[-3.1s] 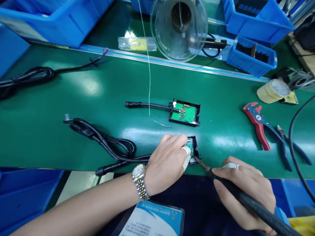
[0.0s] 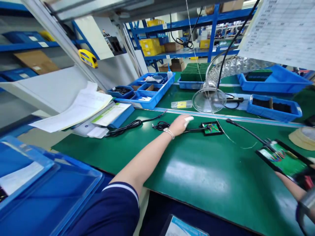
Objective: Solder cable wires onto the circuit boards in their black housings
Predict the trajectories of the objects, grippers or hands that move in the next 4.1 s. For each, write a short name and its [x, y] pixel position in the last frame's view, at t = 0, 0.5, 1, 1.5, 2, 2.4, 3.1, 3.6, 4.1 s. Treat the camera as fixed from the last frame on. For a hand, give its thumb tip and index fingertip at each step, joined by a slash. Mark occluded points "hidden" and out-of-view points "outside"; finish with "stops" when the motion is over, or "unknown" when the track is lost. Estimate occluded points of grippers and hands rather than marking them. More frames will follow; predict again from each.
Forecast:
soldering iron: hidden [260, 205] [252, 200] [253, 187] [252, 185] [256, 185] [259, 186] [261, 186] [281, 215]
black housing with circuit board: hidden [231, 192] [226, 191] [224, 194] stops
bundled black power cable: [124, 128] [121, 130] [136, 142] [159, 160] [160, 160] [157, 159] [162, 161] stops
left hand: [186, 122]/[192, 118] [158, 114]/[156, 113] unknown

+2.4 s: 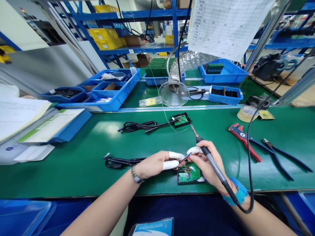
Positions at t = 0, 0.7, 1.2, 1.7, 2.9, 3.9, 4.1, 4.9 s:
soldering iron: [209, 156] [211, 156] [213, 155] [224, 171] [215, 162] [216, 173] [216, 173] [226, 200]
bundled black power cable: [125, 162] [131, 162] [131, 162] [131, 164] [135, 156] [134, 156] [133, 156] [132, 156]
left hand: [183, 166]/[188, 164] [190, 161]/[193, 152] [188, 159]/[189, 156] [190, 159]/[194, 159] [193, 160]/[191, 162] [192, 161]/[192, 163] [190, 162]/[190, 164] [189, 164]/[189, 167]
right hand: [191, 156]/[198, 146] [193, 155]/[200, 145] [196, 154]/[204, 145] [204, 164]/[211, 159] [201, 158]/[204, 151] [204, 178]/[206, 163] [205, 175]/[206, 160] [211, 184]/[206, 174]

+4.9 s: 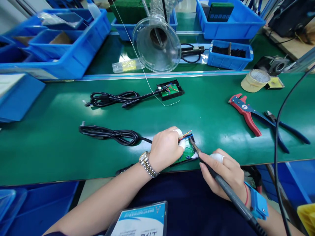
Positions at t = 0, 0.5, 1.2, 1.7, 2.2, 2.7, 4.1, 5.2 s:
soldering iron: [221, 182] [218, 183] [217, 184] [218, 182] [218, 181] [223, 177] [232, 164] [217, 158]
right hand: [203, 164]/[199, 155] [201, 165]/[196, 155] [200, 166]/[196, 156] [201, 164]/[196, 154] [202, 164]/[196, 154] [204, 161]/[198, 152] [216, 158]/[216, 148] [200, 161]/[205, 146]

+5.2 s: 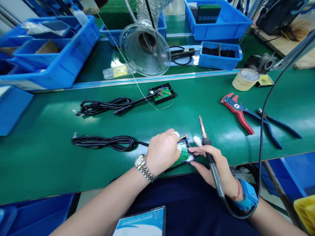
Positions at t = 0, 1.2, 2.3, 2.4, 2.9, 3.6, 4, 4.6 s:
soldering iron: [211, 159] [210, 158] [215, 190] [213, 188] [210, 189] [213, 189] [217, 184] [218, 182]
bundled black power cable: [106, 142] [102, 141] stops
left hand: [173, 143]/[173, 146] [179, 144]/[180, 145] [176, 144]/[176, 148] [176, 144]/[176, 148] [176, 144]/[176, 148] [175, 146]/[175, 150] [175, 146]/[178, 148] [176, 145]/[178, 148]
right hand: [195, 164]/[198, 149] [195, 163]/[198, 149] [202, 175]/[195, 163] [199, 173]/[193, 162] [197, 171]/[188, 163] [198, 170]/[190, 161] [200, 168]/[192, 158] [201, 168]/[193, 158]

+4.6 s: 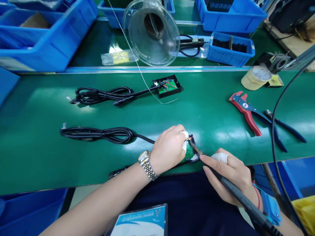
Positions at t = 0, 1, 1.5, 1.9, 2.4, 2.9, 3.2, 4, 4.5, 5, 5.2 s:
soldering iron: [229, 186] [268, 100] [219, 157] [216, 156] [216, 157] [215, 157] [215, 157] [217, 157] [216, 158] [239, 187] [236, 192]
bundled black power cable: [99, 134] [95, 136] [97, 136] [95, 137] [95, 138] [97, 137] [97, 137] [101, 140] [103, 140] [101, 138] [100, 138]
left hand: [181, 142]/[183, 146] [177, 144]/[182, 147] [180, 142]/[183, 145] [176, 147]/[181, 137] [180, 143]/[181, 143] [180, 154]/[180, 154] [173, 148]/[178, 146] [183, 152]/[185, 152] [184, 152]/[183, 156] stops
right hand: [209, 168]/[202, 158] [259, 90]/[258, 88] [200, 165]/[207, 150] [199, 164]/[204, 150] [199, 164]/[202, 151] [199, 164]/[202, 151] [199, 164]/[203, 151] [200, 163]/[204, 149] [199, 162]/[200, 148] [225, 177]/[220, 165] [219, 178]/[210, 170]

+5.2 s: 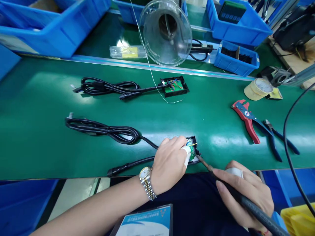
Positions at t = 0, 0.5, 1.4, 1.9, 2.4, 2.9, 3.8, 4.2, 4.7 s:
soldering iron: [239, 195] [234, 195] [237, 194] [226, 166] [218, 163] [217, 162] [217, 163] [217, 163] [243, 196]
bundled black power cable: [105, 130] [104, 130] [104, 130] [106, 131] [108, 131] [111, 132] [111, 132] [111, 132] [106, 131]
left hand: [187, 152]/[186, 157] [186, 152]/[185, 157] [186, 152]/[185, 157] [186, 152]/[185, 157] [183, 153]/[189, 147] [184, 153]/[189, 153] [185, 153]/[186, 156] [186, 154]/[187, 158] [182, 153]/[184, 160]
right hand: [222, 180]/[214, 172] [218, 178]/[209, 171] [223, 180]/[215, 172] [208, 167]/[214, 152] [201, 165]/[205, 151] [202, 165]/[205, 152] [203, 165]/[203, 152] [202, 166]/[205, 152] [226, 180]/[218, 173]

